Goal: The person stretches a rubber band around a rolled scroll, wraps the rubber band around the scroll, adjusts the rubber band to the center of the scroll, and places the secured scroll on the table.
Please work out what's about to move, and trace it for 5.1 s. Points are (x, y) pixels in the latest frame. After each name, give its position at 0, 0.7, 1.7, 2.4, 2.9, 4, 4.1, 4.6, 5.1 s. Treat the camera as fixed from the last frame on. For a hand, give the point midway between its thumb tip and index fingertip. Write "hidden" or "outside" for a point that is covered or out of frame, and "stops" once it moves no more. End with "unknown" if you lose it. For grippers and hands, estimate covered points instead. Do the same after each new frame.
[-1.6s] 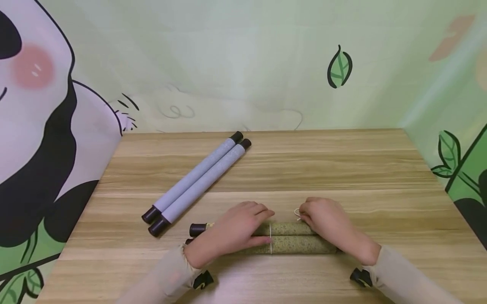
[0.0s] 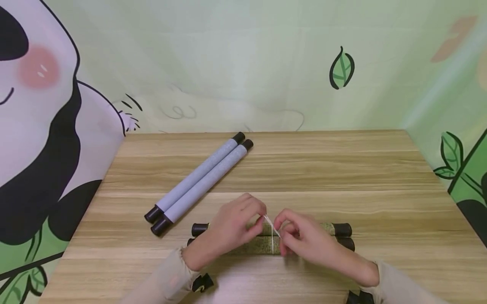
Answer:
light blue rolled scroll: (200, 183) (200, 183) (200, 183) (200, 183) (200, 183) (200, 183) (201, 181) (201, 181) (213, 176)
white rubber band: (272, 225) (283, 228) (279, 237) (281, 230) (285, 228) (288, 227) (289, 227) (289, 227) (291, 219)
left hand: (259, 211) (278, 254) (266, 232) (272, 230) (263, 225) (205, 179) (203, 179) (199, 183) (205, 182)
right hand: (272, 230) (271, 211) (266, 236) (267, 226) (271, 223) (275, 223) (276, 223) (277, 222) (278, 215)

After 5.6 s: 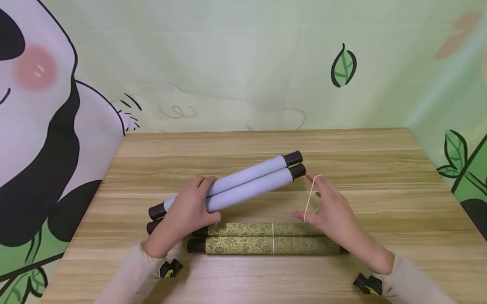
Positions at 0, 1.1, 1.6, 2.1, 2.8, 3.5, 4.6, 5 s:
light blue rolled scroll: (230, 191) (246, 211) (246, 224) (252, 232) (251, 229) (250, 238) (248, 233) (244, 233)
white rubber band: (310, 198) (316, 197) (316, 215) (323, 230) (326, 227) (326, 234) (324, 246) (317, 248)
left hand: (218, 192) (231, 208) (231, 215) (233, 222) (230, 220) (232, 227) (231, 224) (230, 224)
right hand: (293, 192) (295, 188) (295, 196) (295, 203) (305, 206) (313, 203) (317, 226) (308, 237)

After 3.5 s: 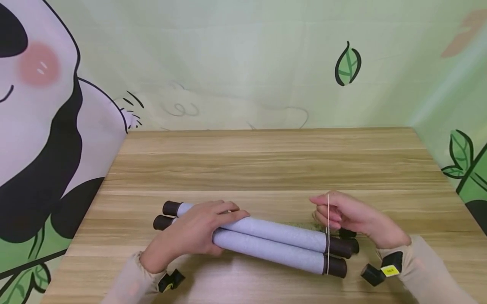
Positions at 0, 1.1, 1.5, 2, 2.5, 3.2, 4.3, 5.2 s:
light blue rolled scroll: (252, 237) (250, 232) (246, 233) (243, 231) (246, 238) (242, 232) (244, 213) (250, 215)
white rubber band: (329, 234) (326, 246) (319, 248) (317, 245) (315, 241) (315, 224) (322, 206) (323, 207)
left hand: (234, 226) (232, 223) (231, 223) (229, 222) (230, 226) (227, 223) (224, 210) (229, 213)
right hand: (316, 203) (319, 226) (310, 237) (305, 230) (309, 214) (293, 201) (315, 191) (317, 190)

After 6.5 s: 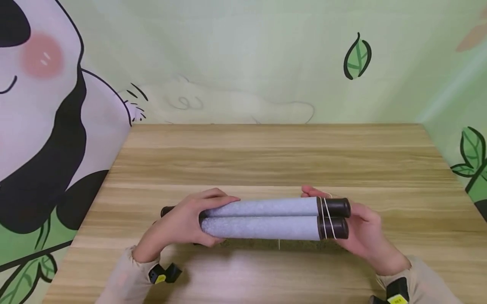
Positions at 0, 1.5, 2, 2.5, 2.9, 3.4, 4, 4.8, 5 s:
light blue rolled scroll: (255, 218) (240, 224) (241, 228) (248, 231) (244, 223) (243, 216) (253, 227) (253, 231) (256, 232)
white rubber band: (326, 218) (321, 235) (324, 236) (327, 242) (312, 226) (312, 222) (324, 236) (326, 240) (330, 244)
right hand: (315, 195) (310, 222) (310, 211) (307, 216) (295, 208) (311, 203) (306, 204) (311, 215) (314, 216)

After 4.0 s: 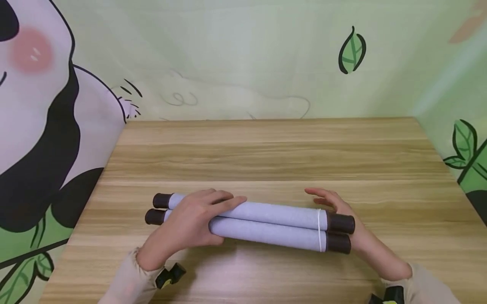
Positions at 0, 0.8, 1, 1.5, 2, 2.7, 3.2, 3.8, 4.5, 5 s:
light blue rolled scroll: (250, 222) (250, 226) (253, 227) (245, 218) (253, 221) (257, 219) (252, 217) (255, 216) (258, 216) (264, 218)
white rubber band: (320, 230) (321, 233) (325, 237) (314, 223) hidden hidden (304, 219) (299, 216) (289, 216) (281, 218)
left hand: (232, 211) (234, 217) (234, 216) (233, 211) (243, 214) (244, 211) (242, 209) (242, 205) (246, 205) (250, 205)
right hand: (302, 199) (307, 209) (309, 210) (304, 211) (284, 220) (284, 216) (287, 214) (290, 210) (283, 212) (277, 213)

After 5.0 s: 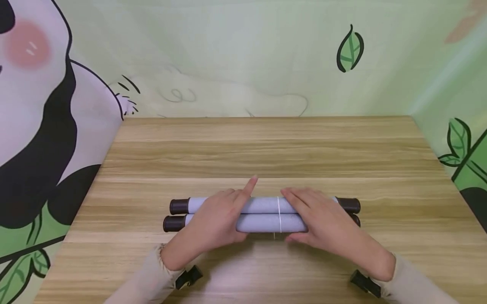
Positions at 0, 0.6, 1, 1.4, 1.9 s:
light blue rolled scroll: (263, 215) (276, 217) (272, 213) (265, 203) (273, 190)
white rubber band: (279, 215) (280, 220) (277, 213) (270, 203) (276, 190)
left hand: (249, 202) (260, 203) (257, 200) (254, 195) (245, 188)
right hand: (276, 210) (266, 212) (270, 208) (280, 199) (291, 188)

